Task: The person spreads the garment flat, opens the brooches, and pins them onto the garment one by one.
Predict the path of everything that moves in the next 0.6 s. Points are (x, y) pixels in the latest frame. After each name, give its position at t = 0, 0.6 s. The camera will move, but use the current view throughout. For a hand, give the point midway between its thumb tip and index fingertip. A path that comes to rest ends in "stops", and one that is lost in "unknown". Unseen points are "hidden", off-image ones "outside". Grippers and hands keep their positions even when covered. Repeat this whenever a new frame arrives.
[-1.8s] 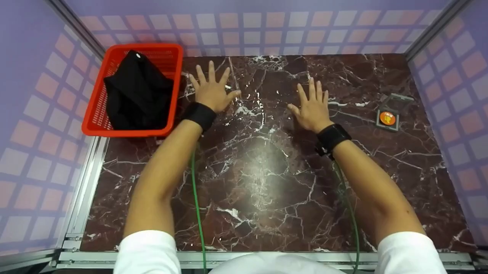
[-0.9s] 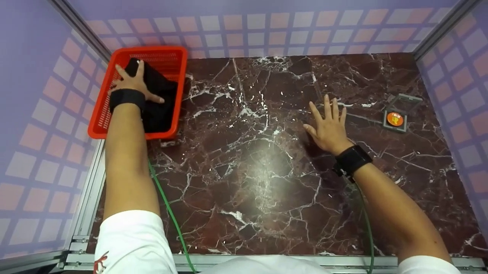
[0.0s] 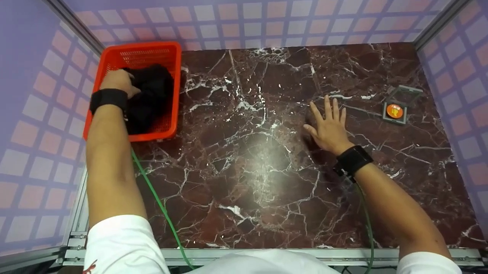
black short-sleeved button-up shirt: (148, 96) (147, 48)
left hand: (134, 81) (124, 28)

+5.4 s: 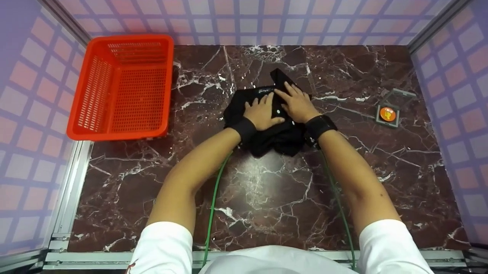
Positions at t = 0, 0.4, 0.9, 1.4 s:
black short-sleeved button-up shirt: (273, 119) (270, 120) (268, 114) (270, 109)
left hand: (275, 102) (241, 95) (239, 87) (237, 72)
right hand: (276, 94) (284, 92) (294, 91) (298, 97)

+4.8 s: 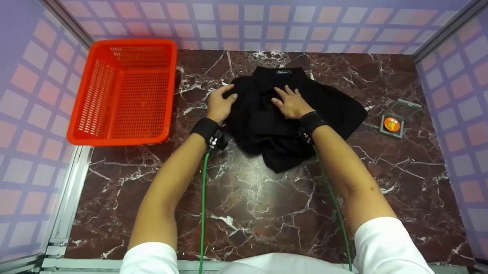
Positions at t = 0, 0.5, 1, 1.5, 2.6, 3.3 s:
left hand: (233, 86) (221, 97) (225, 110) (213, 103) (203, 98) (245, 93)

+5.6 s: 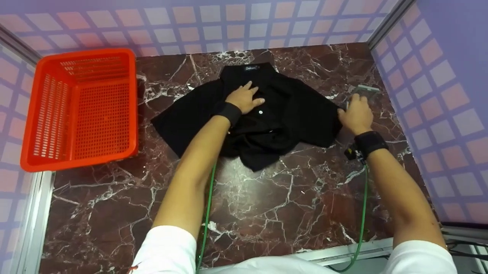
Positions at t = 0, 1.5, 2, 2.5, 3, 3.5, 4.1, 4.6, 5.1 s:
left hand: (258, 91) (234, 148) (226, 170) (210, 168) (202, 180) (191, 177) (197, 184) (191, 188) (197, 196)
right hand: (341, 102) (239, 87) (239, 88) unknown

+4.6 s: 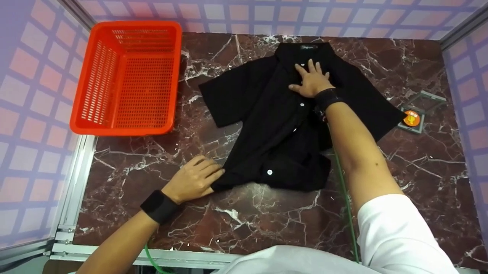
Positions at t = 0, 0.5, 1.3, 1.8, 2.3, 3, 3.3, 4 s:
black short-sleeved button-up shirt: (294, 113) (292, 113) (289, 112) (292, 114) (291, 117) (293, 118) (293, 119) (296, 124)
left hand: (220, 174) (224, 182) (227, 198) (239, 172) (273, 102) unknown
right hand: (289, 72) (284, 69) (266, 82) (291, 83) (336, 134) (327, 161) (338, 175) (363, 209)

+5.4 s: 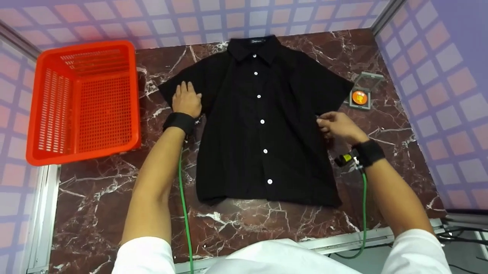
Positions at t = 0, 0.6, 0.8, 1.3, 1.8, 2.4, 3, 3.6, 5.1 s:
left hand: (193, 85) (184, 85) (182, 85) unknown
right hand: (315, 118) (312, 118) (314, 118) (320, 90) (314, 79) (315, 73) (262, 95) (235, 101) unknown

